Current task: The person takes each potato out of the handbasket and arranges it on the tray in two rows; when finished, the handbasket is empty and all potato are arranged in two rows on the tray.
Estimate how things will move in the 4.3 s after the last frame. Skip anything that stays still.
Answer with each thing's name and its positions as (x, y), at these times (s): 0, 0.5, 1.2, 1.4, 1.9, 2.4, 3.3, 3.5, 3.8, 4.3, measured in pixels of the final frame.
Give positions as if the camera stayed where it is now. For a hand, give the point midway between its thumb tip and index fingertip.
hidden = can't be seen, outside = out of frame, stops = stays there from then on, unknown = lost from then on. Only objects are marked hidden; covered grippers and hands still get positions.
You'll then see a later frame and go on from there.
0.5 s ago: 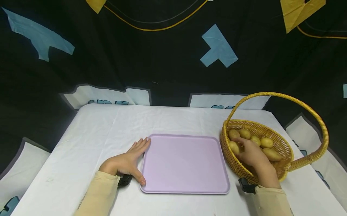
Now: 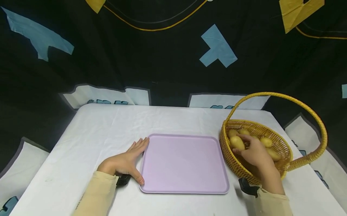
oblong pale yellow potato: (237, 143) (230, 138) (186, 141) (177, 143) (162, 143) (157, 143) (156, 146) stops
right hand: (231, 141) (223, 135) (180, 141) (171, 143) (156, 144) (152, 143) (171, 140) (186, 136) (207, 136) (233, 145)

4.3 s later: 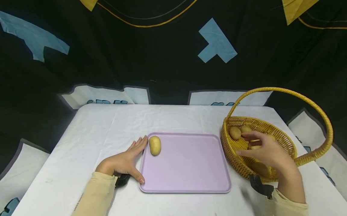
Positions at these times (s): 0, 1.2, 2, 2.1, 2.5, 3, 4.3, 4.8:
oval yellow potato: (261, 169) (258, 167) (253, 154) (250, 151) (235, 141) (206, 145) (170, 143) (170, 142)
right hand: (234, 143) (251, 165) (242, 153) (238, 150) (225, 139) (197, 145) (162, 142) (162, 142)

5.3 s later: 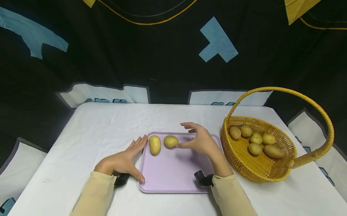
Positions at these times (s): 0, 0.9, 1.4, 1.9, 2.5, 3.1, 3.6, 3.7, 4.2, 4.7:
brownish oval potato: (235, 133) (235, 133) (235, 133) (232, 135) (234, 137) (237, 130) (219, 130) (214, 131) (194, 140) (191, 142)
right hand: (175, 135) (228, 133) (225, 136) (225, 138) (225, 138) (228, 131) (210, 131) (205, 133) (185, 142) (182, 143)

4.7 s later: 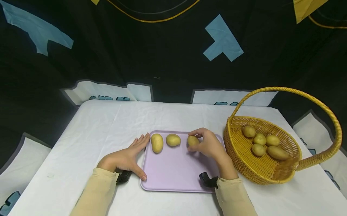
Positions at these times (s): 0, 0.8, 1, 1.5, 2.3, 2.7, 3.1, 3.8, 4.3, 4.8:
small round potato: (259, 150) (259, 150) (259, 150) (259, 150) (259, 150) (259, 150) (259, 150) (255, 149) (254, 145) (246, 137)
right hand: (184, 142) (181, 143) (181, 143) (181, 143) (205, 135) (233, 129) (245, 139) (247, 152) (245, 146) (234, 138)

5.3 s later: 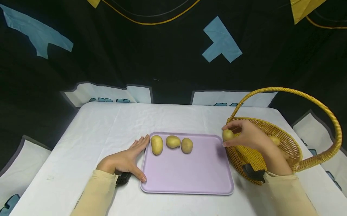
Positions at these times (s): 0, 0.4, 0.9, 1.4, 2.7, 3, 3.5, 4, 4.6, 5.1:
small round potato: (228, 136) (208, 141) (200, 146) stops
round yellow-brown potato: (249, 132) (249, 132) (249, 132) (249, 132) (249, 132) (249, 132) (249, 132) (249, 132) (246, 132) (243, 137)
right hand: (217, 137) (199, 144) (193, 149) (191, 147) (196, 137) (206, 134) (228, 133) (238, 130) (237, 132) (234, 138)

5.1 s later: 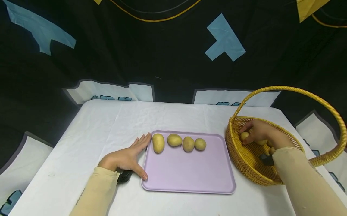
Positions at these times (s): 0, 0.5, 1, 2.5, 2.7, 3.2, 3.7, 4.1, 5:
round yellow-brown potato: (245, 137) (247, 135) (251, 129) (164, 163) (161, 165) (158, 165) (154, 169) stops
right hand: (236, 138) (237, 135) (239, 129) (156, 164) (152, 166) (150, 167) (150, 168) (150, 169) (193, 144)

